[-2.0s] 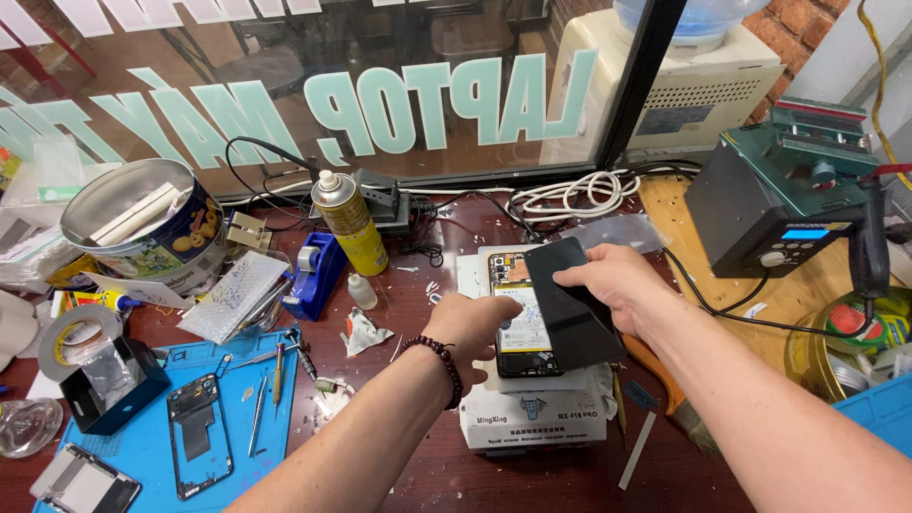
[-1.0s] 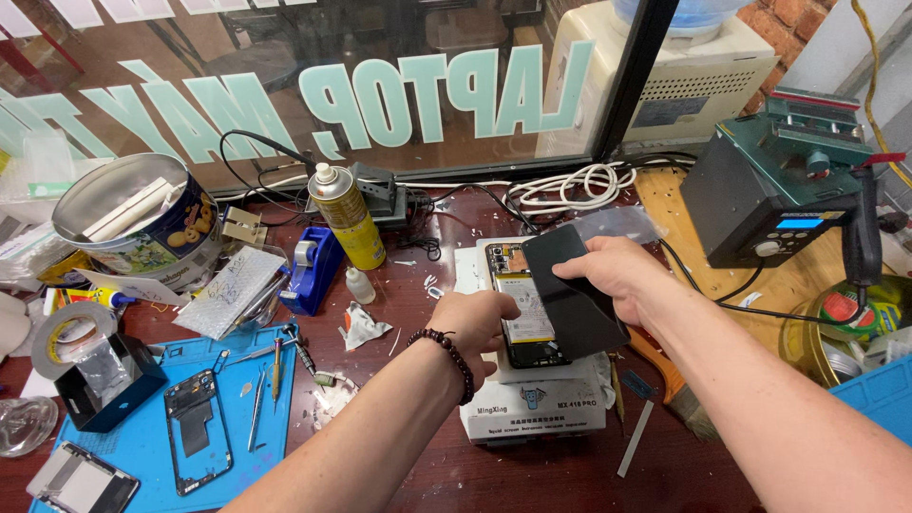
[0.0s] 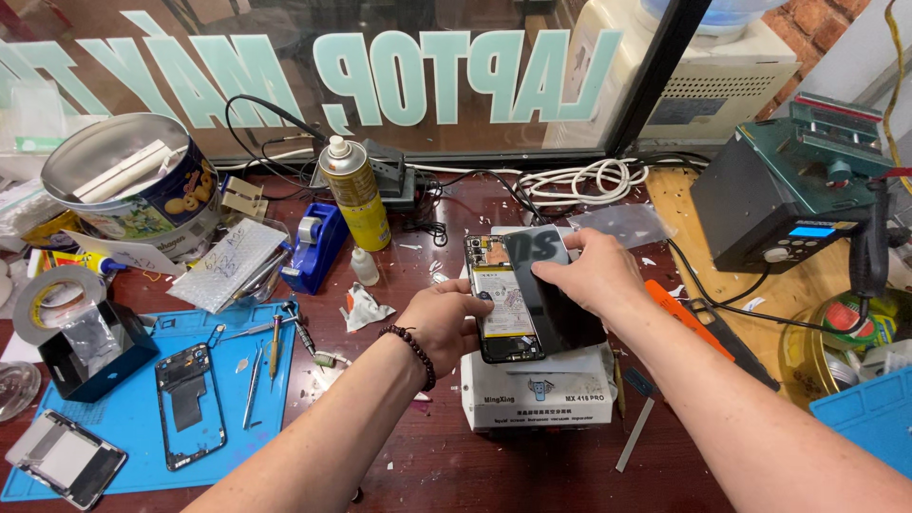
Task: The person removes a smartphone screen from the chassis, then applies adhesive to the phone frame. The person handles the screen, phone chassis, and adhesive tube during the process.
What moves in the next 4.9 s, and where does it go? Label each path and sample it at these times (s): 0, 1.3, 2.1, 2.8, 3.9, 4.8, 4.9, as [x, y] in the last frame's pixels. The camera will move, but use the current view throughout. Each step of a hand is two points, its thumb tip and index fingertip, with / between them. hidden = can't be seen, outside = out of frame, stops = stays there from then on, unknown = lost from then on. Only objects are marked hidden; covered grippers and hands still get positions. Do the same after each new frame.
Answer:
black phone screen: [553, 289] [353, 230] [299, 200] stops
open phone chassis with battery: [502, 298] [337, 273] [296, 252] stops
left hand: [490, 303]/[497, 289] [306, 254]/[324, 256] [266, 236]/[282, 236] stops
right hand: [538, 271]/[567, 247] [308, 249]/[362, 219] [254, 216]/[315, 201] [257, 212]/[320, 196] stops

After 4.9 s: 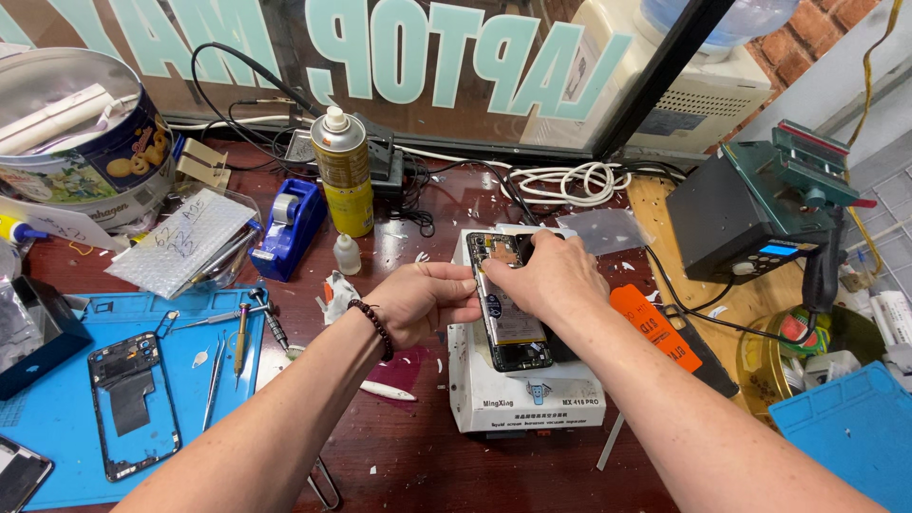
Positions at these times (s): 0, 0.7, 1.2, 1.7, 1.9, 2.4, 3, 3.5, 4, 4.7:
black phone screen: [527, 251] [534, 245] [536, 244] [537, 245] [538, 245] [575, 296] [633, 296] [644, 243] [653, 285] [656, 265]
open phone chassis with battery: [507, 302] [514, 299] [516, 299] [517, 299] [518, 299] [524, 302] [582, 300] [589, 300] [601, 305] [592, 315]
left hand: [468, 282]/[482, 281] [476, 278]/[487, 278] [478, 277]/[490, 279] [478, 276]/[489, 277] [479, 278]/[491, 279] [501, 277]/[494, 276] [563, 266]/[560, 268] [556, 250]/[561, 256] [571, 256]/[572, 257] [569, 268]/[570, 265]
right hand: [489, 270]/[534, 245] [496, 266]/[545, 241] [500, 263]/[546, 241] [501, 263]/[549, 243] [501, 265]/[550, 241] [580, 250]/[589, 225] [645, 275]/[655, 244] [608, 287]/[606, 250] [655, 278]/[662, 260] [605, 313]/[603, 270]

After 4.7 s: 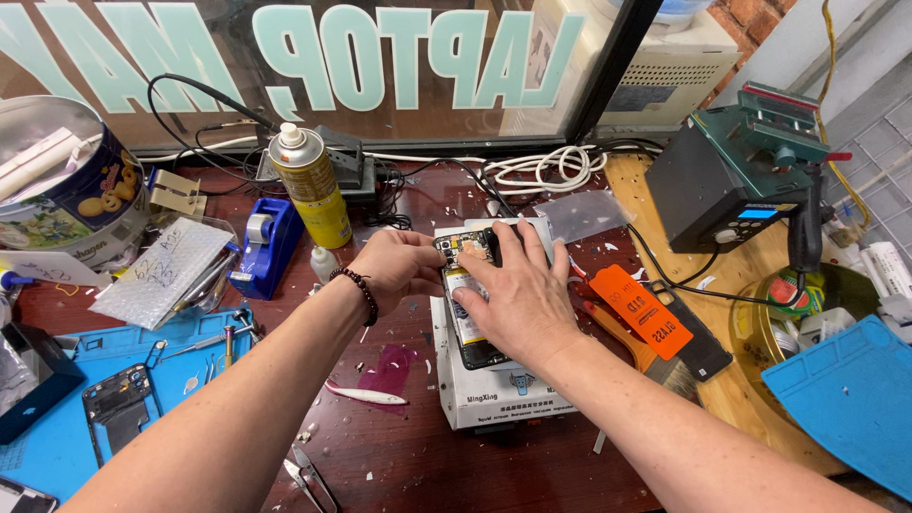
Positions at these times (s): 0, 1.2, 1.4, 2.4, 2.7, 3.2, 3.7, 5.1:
black phone screen: [506, 245] [518, 243] [517, 242] [521, 229] [509, 231] [495, 237] [499, 237] [504, 236]
open phone chassis with battery: [472, 301] [468, 301] [466, 301] [471, 293] [464, 296] [451, 301] stops
left hand: [442, 257]/[447, 254] [441, 257]/[444, 254] [439, 257]/[443, 252] [442, 248]/[449, 247] [425, 274]/[443, 248] [417, 277]/[434, 249] [422, 283]/[436, 248] [427, 284]/[437, 248]
right hand: [458, 297]/[459, 256] [456, 291]/[455, 261] [452, 292]/[454, 259] [456, 285]/[463, 252] [448, 283]/[455, 257] [443, 287]/[440, 265] [446, 287]/[445, 263] [450, 285]/[448, 263]

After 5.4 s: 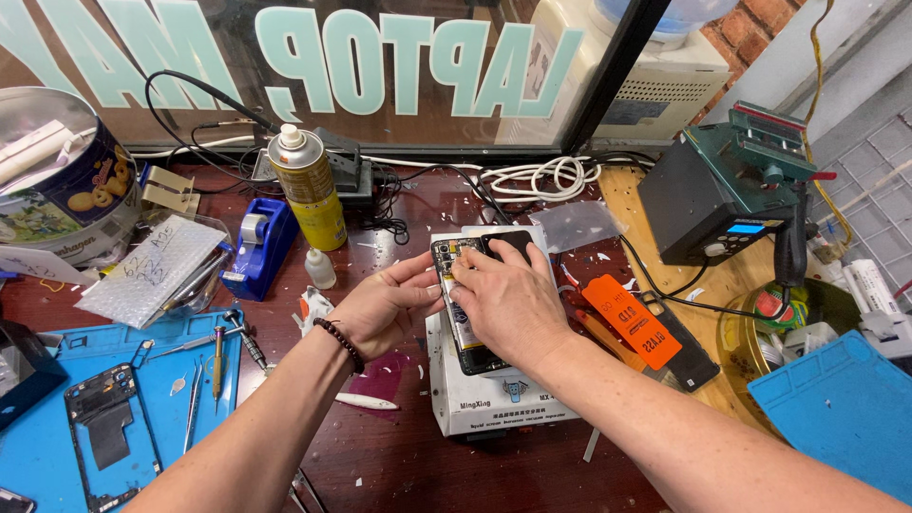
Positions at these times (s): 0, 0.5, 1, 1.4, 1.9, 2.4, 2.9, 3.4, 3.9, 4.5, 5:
black phone screen: [512, 245] [511, 244] [511, 246] [513, 246] [514, 240] [513, 238] [512, 244] [515, 255] [516, 258] [514, 254] [542, 307]
open phone chassis with battery: [463, 306] [465, 305] [464, 306] [465, 307] [463, 302] [463, 300] [464, 304] [466, 314] [468, 317] [465, 314] [490, 320]
left hand: [433, 289]/[442, 254] [434, 287]/[443, 253] [434, 288]/[444, 253] [436, 289]/[447, 253] [433, 286]/[445, 249] [433, 281]/[443, 246] [433, 286]/[443, 252] [437, 295]/[448, 259] [438, 300]/[447, 264] [434, 290]/[450, 262] [471, 275]/[470, 266]
right hand: [458, 292]/[458, 270] [456, 289]/[457, 271] [457, 291]/[458, 270] [457, 291]/[458, 272] [455, 286]/[457, 267] [456, 283]/[457, 264] [455, 290]/[456, 269] [460, 299]/[461, 280] [460, 305]/[461, 283] [457, 297]/[460, 276] [570, 280]/[570, 259]

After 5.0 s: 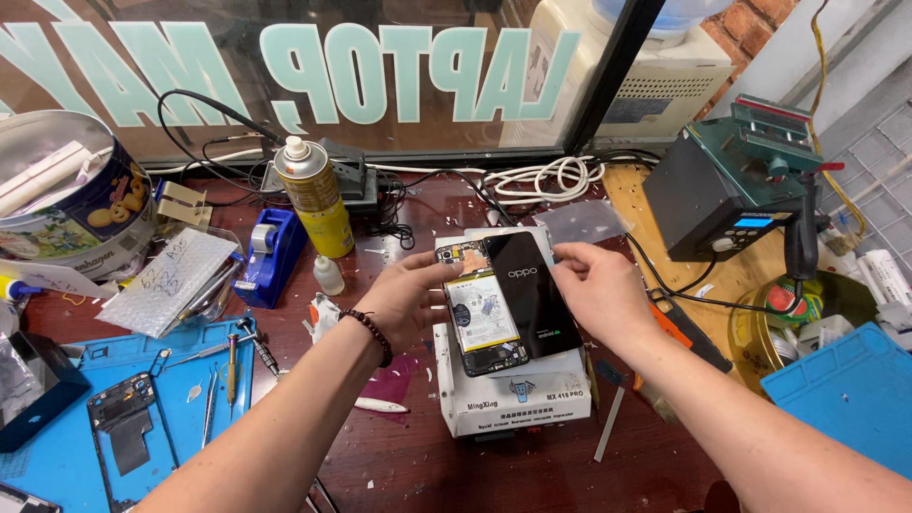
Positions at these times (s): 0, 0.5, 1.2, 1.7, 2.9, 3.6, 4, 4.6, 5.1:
black phone screen: [532, 295] [611, 313] [683, 335] [655, 324] [601, 318] [594, 313] [678, 336] [645, 367] [598, 390]
open phone chassis with battery: [480, 308] [556, 325] [617, 346] [600, 336] [537, 331] [539, 338] [611, 374] [595, 392] [554, 413]
left hand: [460, 265]/[461, 258] [578, 293]/[509, 263] [613, 319]/[593, 320] [596, 300]/[587, 301] [527, 313]/[520, 306] [499, 322]/[525, 324] [576, 357]/[598, 355] [574, 377]/[566, 370] [545, 401]/[531, 389]
right hand: [556, 267]/[558, 247] [648, 311]/[645, 293] [718, 346]/[714, 324] [691, 342]/[686, 332] [611, 345]/[605, 320] [583, 331]/[596, 278] [644, 406]/[631, 329] [622, 410]/[654, 324] [571, 434]/[622, 345]

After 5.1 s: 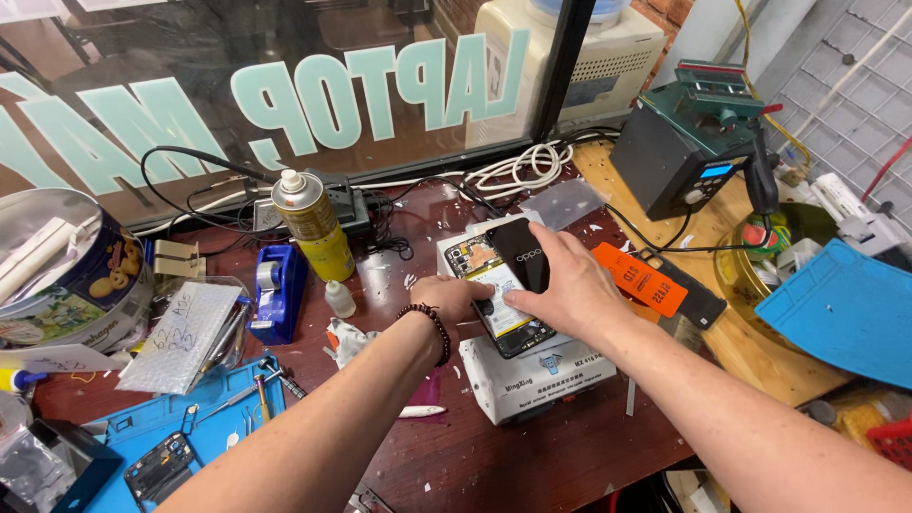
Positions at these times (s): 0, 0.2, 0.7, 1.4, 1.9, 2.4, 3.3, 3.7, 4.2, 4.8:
black phone screen: [526, 262] [532, 264] [541, 261] [549, 256] [547, 255] [547, 256] stops
open phone chassis with battery: [497, 294] [501, 295] [508, 295] stops
left hand: [489, 289]/[478, 285] [493, 291]/[489, 287] [506, 286]/[499, 283] [500, 246]/[492, 256] [494, 247]/[487, 260] [495, 248]/[490, 259] [487, 244]/[482, 256] [492, 251]/[483, 258] [494, 252]/[485, 259] [501, 290]/[496, 291]
right hand: [510, 300]/[539, 224] [517, 304]/[550, 222] [528, 305]/[563, 222] [537, 301]/[563, 221] [535, 301]/[559, 223] [536, 303]/[559, 225] [533, 304]/[558, 227] stops

